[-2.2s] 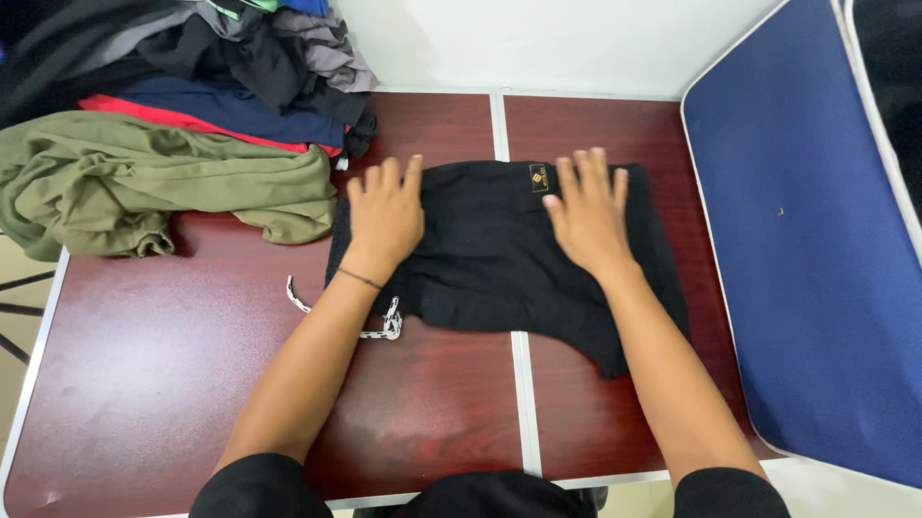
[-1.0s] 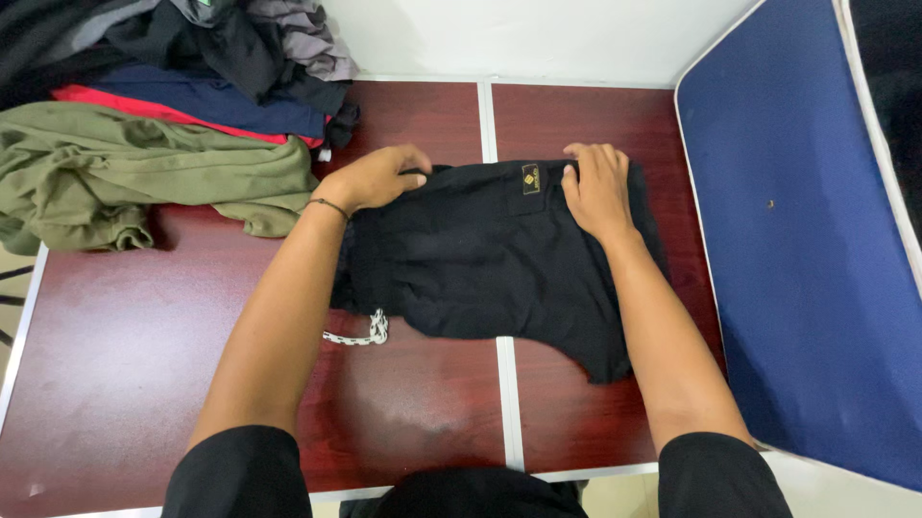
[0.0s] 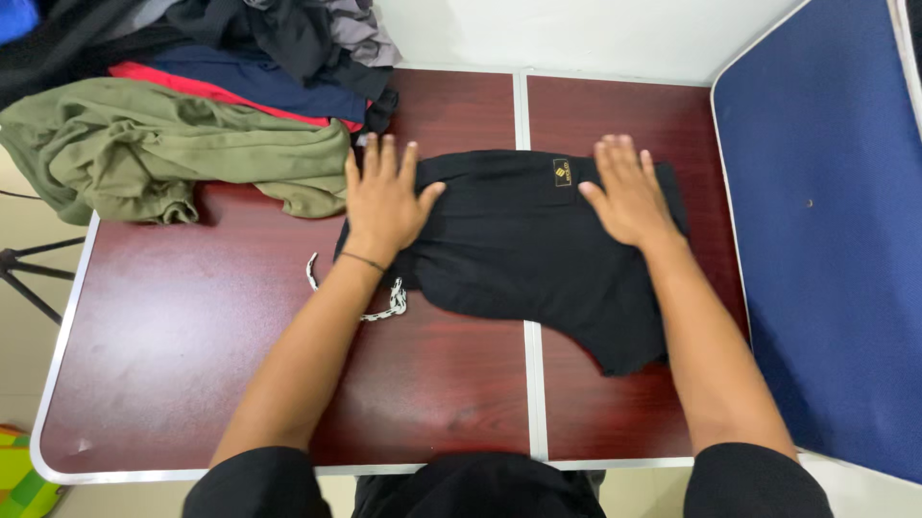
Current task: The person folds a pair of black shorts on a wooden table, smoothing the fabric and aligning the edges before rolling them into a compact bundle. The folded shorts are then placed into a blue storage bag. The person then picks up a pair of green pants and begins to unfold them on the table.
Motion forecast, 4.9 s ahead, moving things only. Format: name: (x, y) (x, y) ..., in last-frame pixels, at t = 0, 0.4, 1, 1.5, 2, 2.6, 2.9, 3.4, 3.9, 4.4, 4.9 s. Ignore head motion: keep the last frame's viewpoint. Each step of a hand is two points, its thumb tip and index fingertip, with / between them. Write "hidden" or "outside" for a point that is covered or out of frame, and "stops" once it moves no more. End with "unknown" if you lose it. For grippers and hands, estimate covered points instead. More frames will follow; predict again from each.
black shorts with white drawstring: (516, 240) (512, 235) (516, 243) (516, 247) (510, 248) (515, 204) (518, 196) (525, 200) (527, 203) (529, 192) (522, 196)
left hand: (440, 185)/(409, 142) (475, 245)/(469, 203) (437, 267)/(407, 209) (435, 275)/(422, 219) (451, 184)/(431, 136) (445, 137)/(434, 112) (446, 126)/(437, 115) (425, 221)/(421, 202) (419, 253)/(418, 206) (422, 226)/(424, 200) (413, 239)/(418, 212)
right hand: (583, 184)/(601, 142) (517, 234)/(533, 189) (587, 256)/(616, 213) (592, 279)/(615, 234) (575, 204)/(594, 162) (605, 160)/(608, 124) (607, 154)/(618, 113) (592, 251)/(596, 230) (600, 328)/(592, 265) (618, 285)/(611, 254) (676, 277)/(654, 254)

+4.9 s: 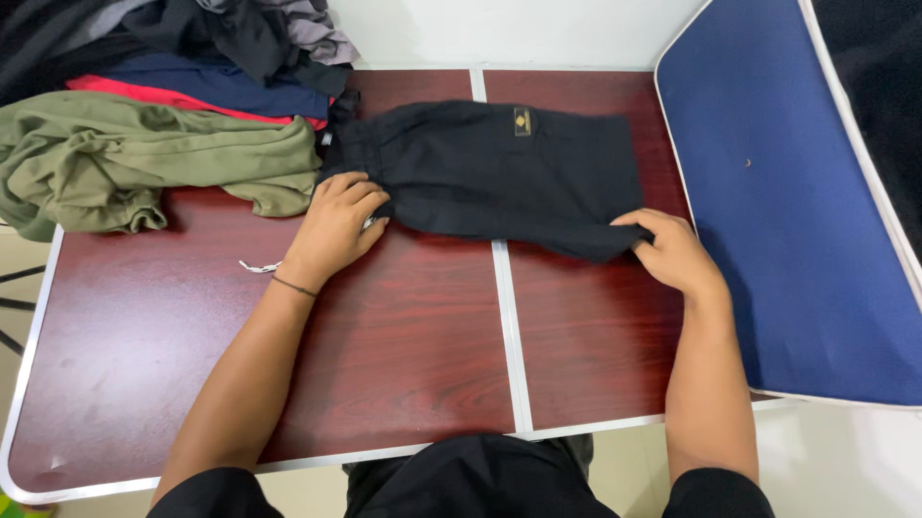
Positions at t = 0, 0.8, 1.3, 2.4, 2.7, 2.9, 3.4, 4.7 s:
black shorts with white drawstring: (487, 176) (489, 213) (489, 211) (477, 203) (473, 192) stops
left hand: (385, 223)/(388, 196) (369, 189)/(369, 181) (383, 200)/(372, 176) (433, 177)/(412, 170) (428, 158)/(412, 148) (427, 164)/(409, 155) (403, 169)/(400, 133) (405, 175)/(385, 125)
right hand: (638, 244)/(616, 224) (607, 191)/(602, 170) (604, 187)/(606, 181) (533, 185)/(540, 172) (531, 167)/(533, 161) (535, 164)/(539, 163) (546, 163)/(534, 146) (553, 182)/(573, 132)

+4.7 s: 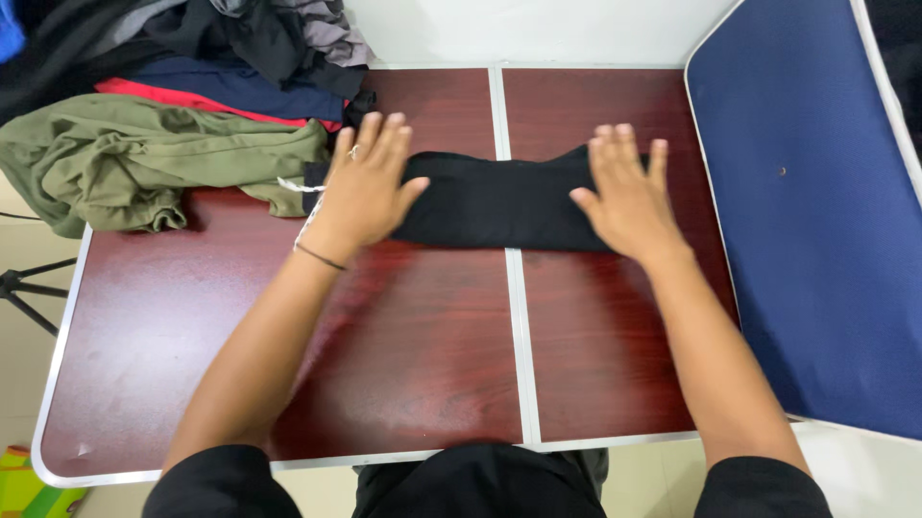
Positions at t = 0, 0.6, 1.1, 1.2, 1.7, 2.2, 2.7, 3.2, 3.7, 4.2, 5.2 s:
black shorts with white drawstring: (490, 203) (496, 200) (514, 198) (513, 203) (508, 202) (520, 192) (519, 178) (530, 179) (540, 194) (540, 194) (554, 179)
left hand: (420, 183)/(400, 131) (439, 193)/(419, 147) (379, 178)/(371, 148) (395, 169)/(382, 137) (464, 203)/(450, 157) (453, 201)/(432, 164) (443, 210)/(456, 209) (460, 209)/(503, 194) (476, 236)/(507, 221) (479, 245)/(499, 219) (526, 186)/(516, 176)
right hand: (575, 191)/(598, 138) (573, 196)/(589, 153) (622, 183)/(650, 143) (610, 183)/(641, 138) (588, 186)/(609, 146) (565, 173)/(586, 142) (541, 161)/(549, 125) (553, 177)/(544, 158) (592, 221)/(556, 202) (567, 286)/(544, 246) (578, 189)/(568, 178)

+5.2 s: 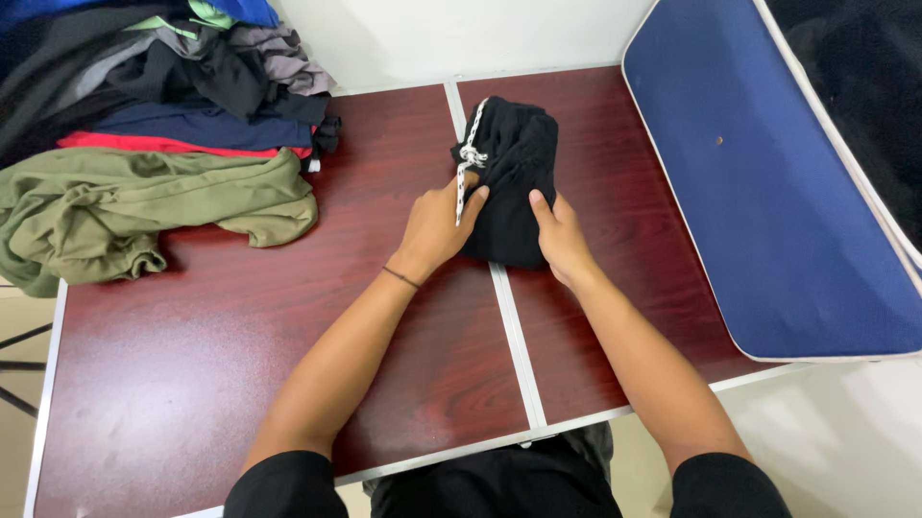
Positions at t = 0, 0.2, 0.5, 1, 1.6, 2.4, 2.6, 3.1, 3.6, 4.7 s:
black shorts with white drawstring: (510, 184) (513, 180) (512, 161) (501, 176) (503, 174) (474, 175) (477, 173) (471, 170) (461, 174) (479, 178)
left hand: (484, 193)/(474, 185) (486, 180)/(483, 169) (485, 148)/(481, 143) (466, 149)/(456, 173) (501, 207)/(482, 172) (434, 175)/(410, 145) (448, 179)/(426, 147) (444, 188)/(406, 151) (432, 167)/(408, 132) (437, 161)/(437, 132)
right hand: (534, 191)/(524, 182) (535, 191)/(535, 174) (535, 186)/(531, 158) (522, 192)/(520, 190) (526, 168)/(532, 135) (502, 161)/(521, 140) (510, 160)/(525, 142) (504, 166)/(520, 129) (480, 171)/(481, 135) (502, 183)/(497, 143)

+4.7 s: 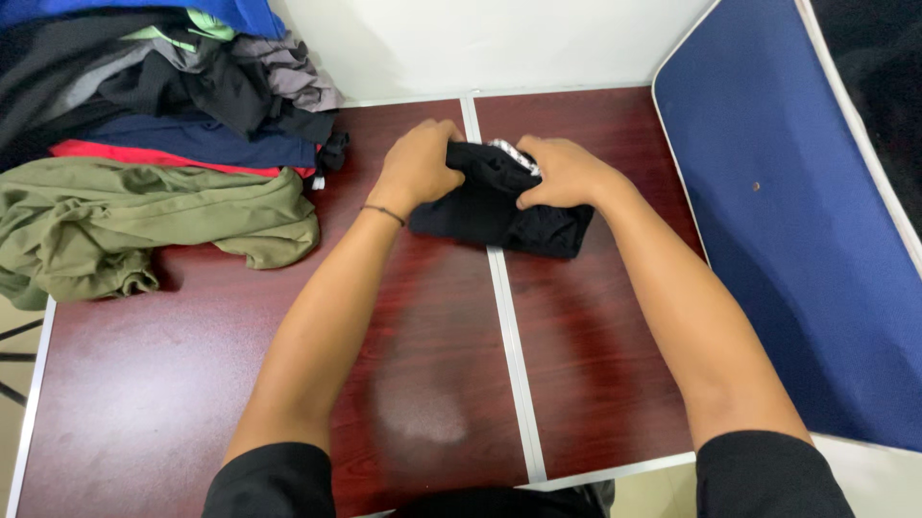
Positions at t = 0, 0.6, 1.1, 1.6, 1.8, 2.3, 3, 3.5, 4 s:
black shorts with white drawstring: (498, 199) (506, 190) (498, 201) (499, 205) (505, 199) (508, 208) (514, 203) (519, 208) (518, 210)
left hand: (455, 178)/(457, 147) (446, 237)/(456, 216) (459, 172)/(460, 159) (470, 193)/(441, 161) (456, 197)/(427, 162) (490, 201)/(466, 162) (483, 203)/(427, 192) (477, 212)/(434, 190) (480, 212)/(440, 177)
right hand: (524, 205)/(520, 161) (526, 222)/(514, 212) (515, 194)/(515, 163) (523, 196)/(537, 157) (557, 185)/(577, 151) (515, 203)/(540, 160) (538, 206)/(600, 183) (549, 209)/(587, 185) (553, 219)/(583, 186)

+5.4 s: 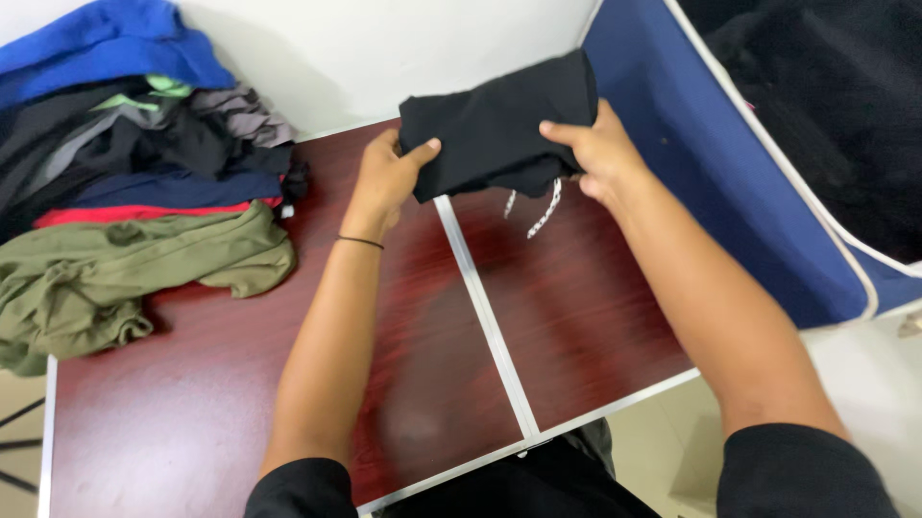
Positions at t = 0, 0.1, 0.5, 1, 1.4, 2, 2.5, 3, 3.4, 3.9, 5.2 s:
black shorts with white drawstring: (500, 129) (521, 99) (679, 8) outside (744, 24) (684, 48) (673, 53) (668, 56) (669, 58) (678, 57) (718, 42)
left hand: (436, 142)/(429, 134) (455, 120)/(435, 103) outside outside (699, 12)/(697, 5) (647, 32)/(641, 30) (632, 61)/(624, 62) (626, 89)/(617, 92) (642, 73)/(634, 75) (658, 77)/(648, 41) (691, 53)/(678, 44)
right hand: (543, 124)/(551, 96) (569, 94)/(583, 64) outside unknown

